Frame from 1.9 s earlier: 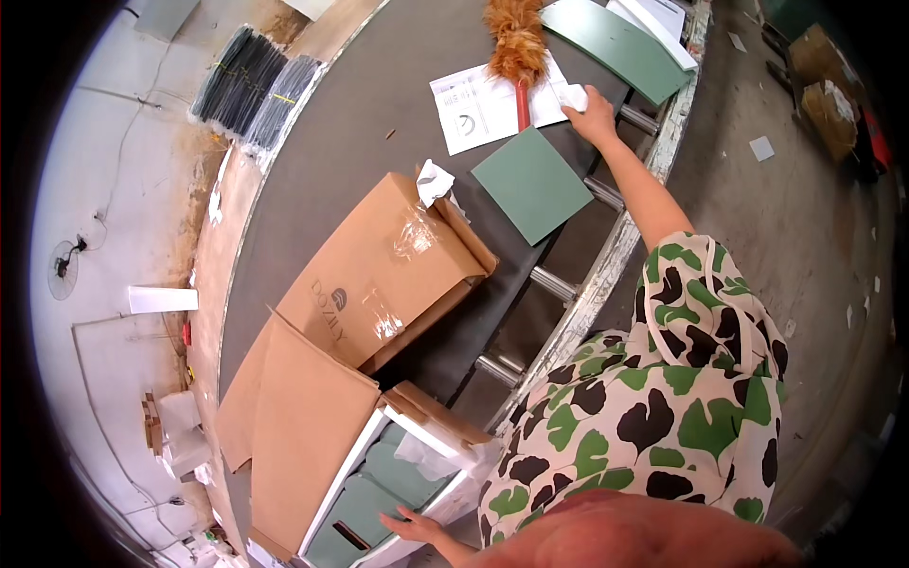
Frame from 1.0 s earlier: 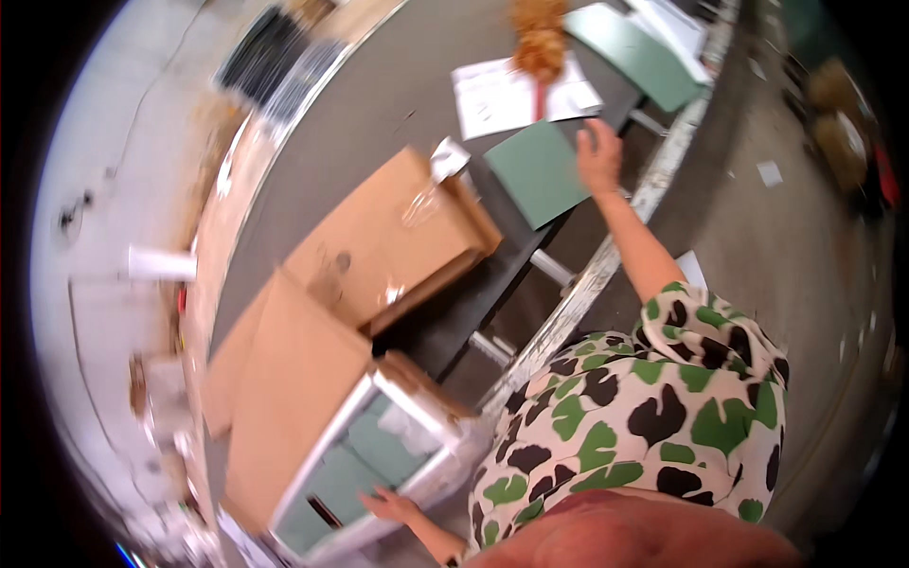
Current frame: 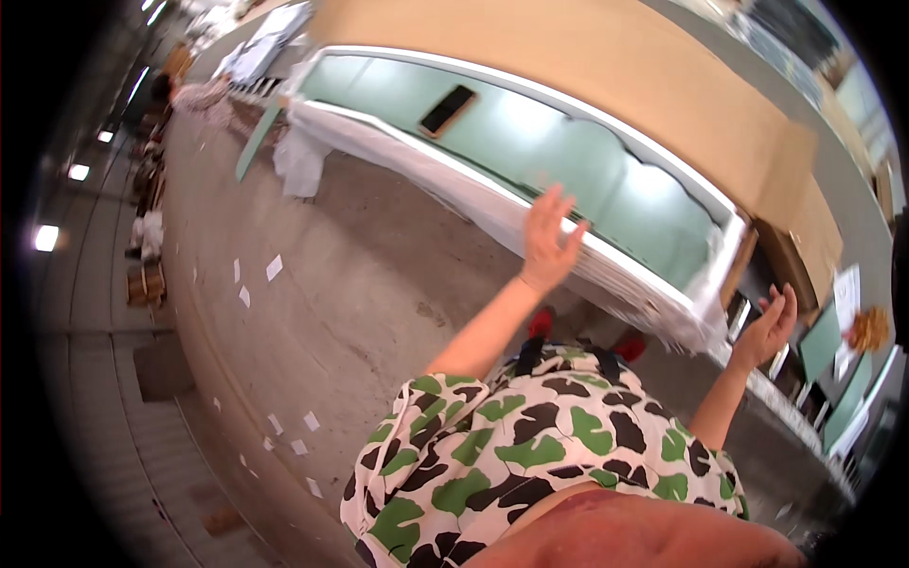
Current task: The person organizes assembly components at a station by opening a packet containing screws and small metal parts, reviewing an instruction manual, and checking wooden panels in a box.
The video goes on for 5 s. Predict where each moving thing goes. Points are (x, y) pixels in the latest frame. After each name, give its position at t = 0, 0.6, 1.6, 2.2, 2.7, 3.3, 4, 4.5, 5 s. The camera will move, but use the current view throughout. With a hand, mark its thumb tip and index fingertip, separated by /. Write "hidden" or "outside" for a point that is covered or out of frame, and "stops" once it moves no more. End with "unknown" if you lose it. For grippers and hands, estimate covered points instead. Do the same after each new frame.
left hand: (580, 225)/(570, 198) (496, 340)/(490, 335) (500, 365)/(492, 364) (505, 388)/(502, 387) (445, 367)/(445, 367) (376, 345)/(380, 349) (317, 281)/(324, 286) (270, 235)/(273, 239) (289, 252)/(292, 258)
right hand: (782, 301)/(789, 287) (712, 228)/(718, 203) (608, 254)/(602, 240) (562, 298)/(555, 288) (413, 285)/(404, 278) (284, 249)/(278, 245) (241, 166)/(238, 163) (241, 123)/(240, 119) (287, 58)/(293, 49)

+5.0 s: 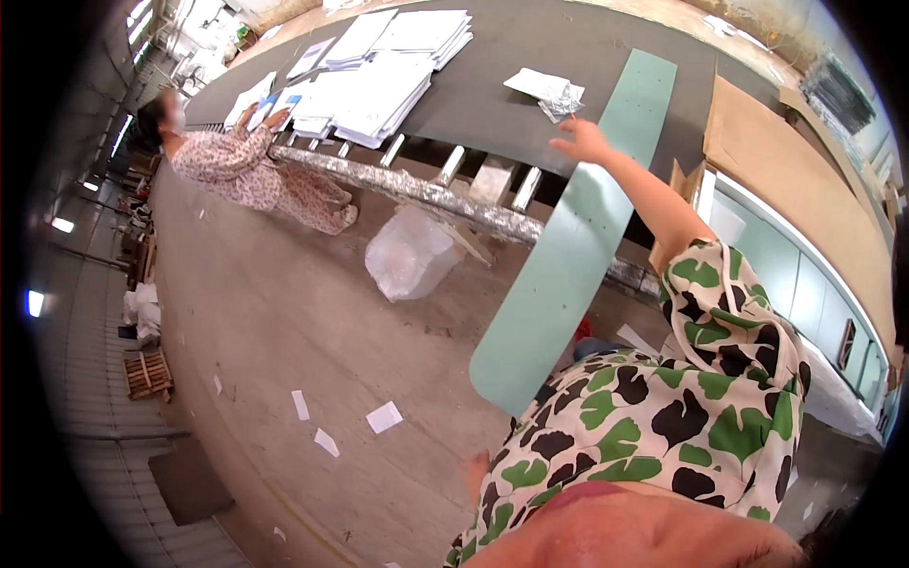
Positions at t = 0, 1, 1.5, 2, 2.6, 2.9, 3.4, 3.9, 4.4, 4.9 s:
left hand: (489, 451)/(485, 453) (488, 456)/(483, 462) (487, 441)/(484, 446) (496, 447)/(492, 452) (505, 430)/(500, 437) (517, 435)/(512, 441) (530, 442)/(525, 449) (531, 436)/(523, 438) unknown
right hand: (554, 143)/(562, 128) (577, 102)/(577, 97) (554, 88)/(560, 84) (551, 107)/(558, 111) (552, 120)/(557, 96) (550, 147)/(545, 103) (547, 138)/(542, 112) stops

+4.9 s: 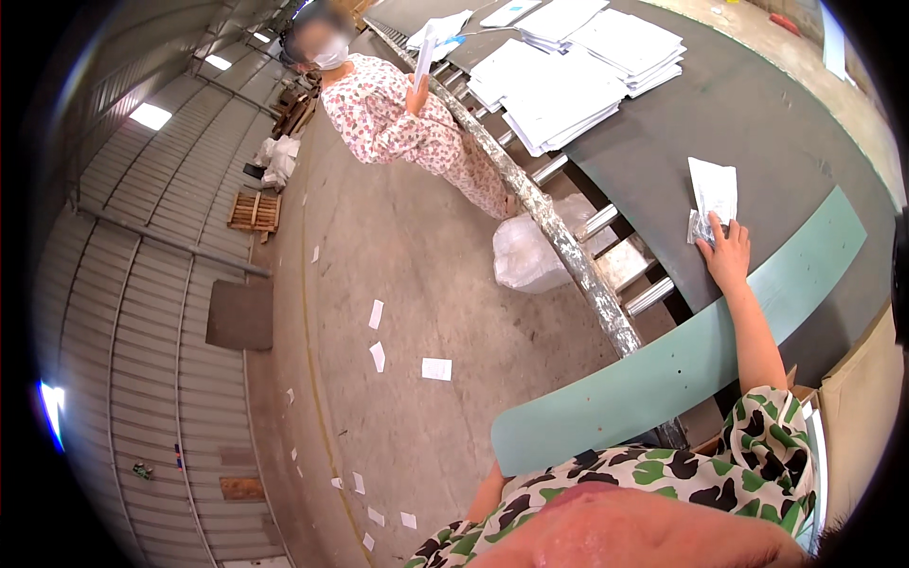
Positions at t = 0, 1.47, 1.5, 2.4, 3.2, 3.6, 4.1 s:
white padded packet: (713, 189) (716, 186) (718, 187) (736, 212) (545, 473) (561, 550) outside
clear bag of screws: (700, 229) (704, 221) (704, 221) (749, 225) (534, 477) (547, 540) outside
right hand: (703, 241)/(713, 213) (707, 235)/(714, 211) (708, 235)/(715, 211) (741, 217)/(742, 214) (524, 501)/(530, 496) (528, 553)/(550, 559) outside

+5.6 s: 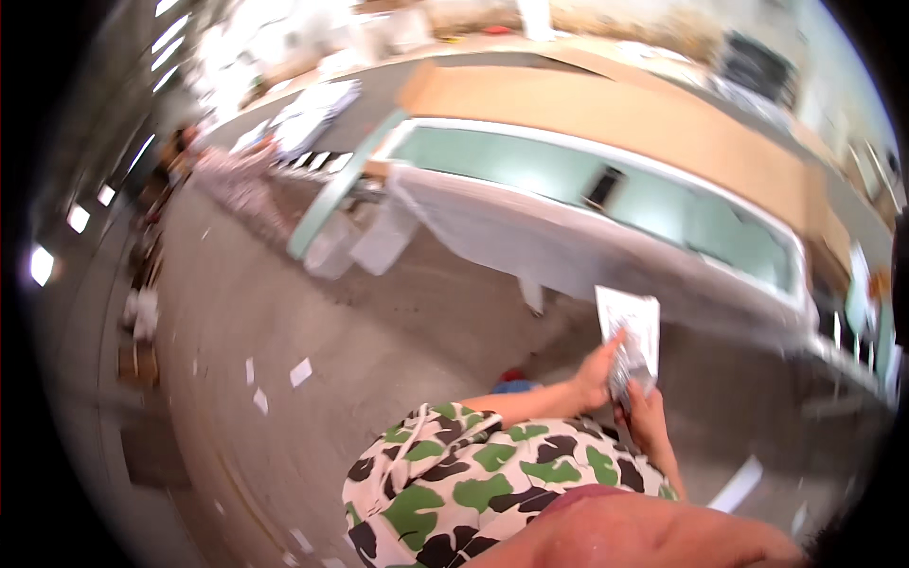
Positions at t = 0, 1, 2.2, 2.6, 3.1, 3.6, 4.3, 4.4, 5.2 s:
white padded packet: (628, 324) (817, 357) (810, 227) (809, 225) (812, 224) (832, 261) (836, 314) (826, 317) (825, 319)
clear bag of screws: (628, 369) (802, 387) (847, 285) (825, 246) (826, 239) (834, 243) stops
left hand: (619, 327)/(641, 338) (812, 353)/(813, 376) (811, 219)/(806, 224) (813, 253)/(793, 230) (810, 238)/(809, 224) (831, 267)/(828, 267) (831, 298)/(825, 305) stops
right hand: (628, 376)/(617, 385) (807, 395)/(796, 397) (852, 284)/(845, 285) (831, 242)/(824, 249) (832, 247)/(832, 240) (836, 277)/(834, 260) (850, 330)/(847, 313) (852, 329)/(848, 316) (841, 285)/(840, 285)

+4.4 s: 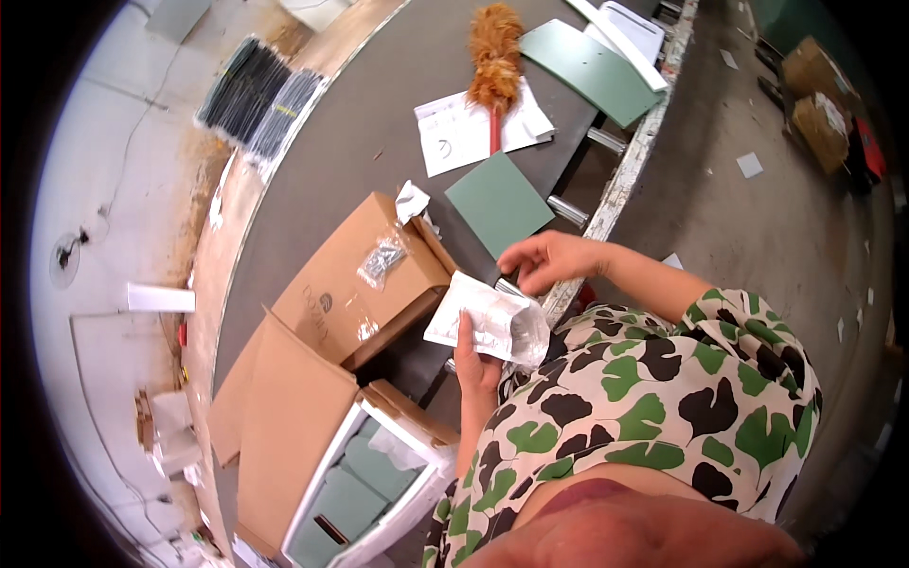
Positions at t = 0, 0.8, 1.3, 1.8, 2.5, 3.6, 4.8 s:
white padded packet: (486, 321) (501, 264) (509, 272) (512, 280) (500, 258) (486, 255) (479, 257)
feather duster: (496, 68) (493, 66) (510, 19) stops
white paper manual: (632, 33) (632, 33) (632, 33) (632, 33) (634, 32) hidden (310, 461)
left hand: (460, 316)/(474, 300) (479, 264)/(480, 257) (490, 277)/(488, 272) (492, 283)/(493, 275) (469, 266)/(474, 262) (470, 247)/(467, 249) (344, 454)/(338, 450)
right hand: (525, 286)/(504, 265) (475, 143)/(477, 137) (525, 61)/(518, 53) (500, 55)/(497, 52) (623, 23)/(605, 15) unknown

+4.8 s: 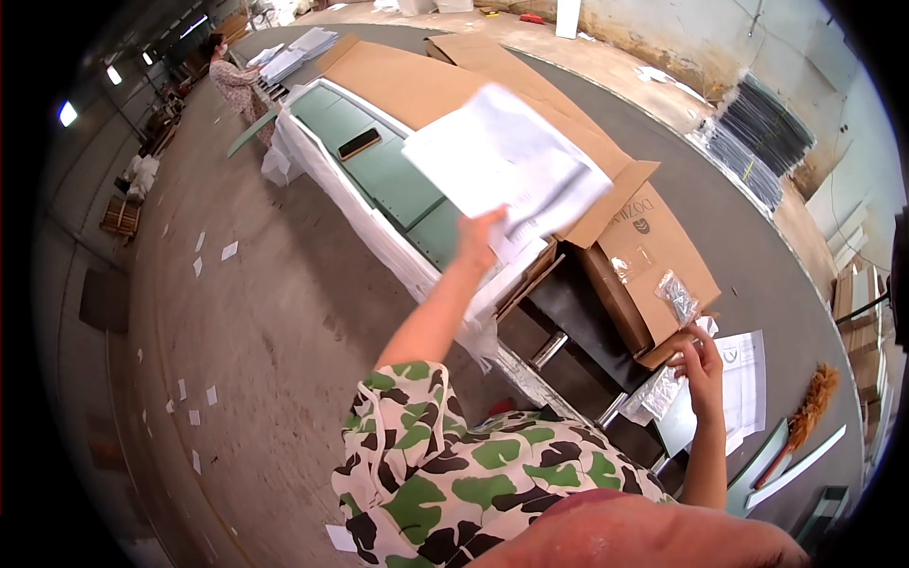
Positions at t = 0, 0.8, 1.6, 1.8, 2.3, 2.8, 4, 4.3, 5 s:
white padded packet: (653, 396) (653, 396) (653, 396) (653, 396) (653, 396) (668, 380) (673, 406) (686, 400) (738, 342)
small white box: hidden hidden (734, 439) (752, 438) (767, 444) stops
white paper manual: (507, 168) (405, 114) (475, 137) stops
left hand: (504, 209)/(504, 200) (397, 148)/(398, 124) (644, 403)/(640, 373) (641, 399)/(634, 373) (638, 411)/(632, 369) (649, 391)/(658, 370) (656, 394)/(653, 396) (665, 389)/(666, 389) (640, 380)/(639, 386)
right hand: (687, 345)/(688, 328) (689, 407)/(686, 398) (720, 439)/(730, 434) (729, 440)/(742, 434) (745, 440)/(757, 434) (666, 429)/(672, 421) (700, 414)/(687, 403) (722, 403)/(702, 395) (763, 341)/(758, 336)

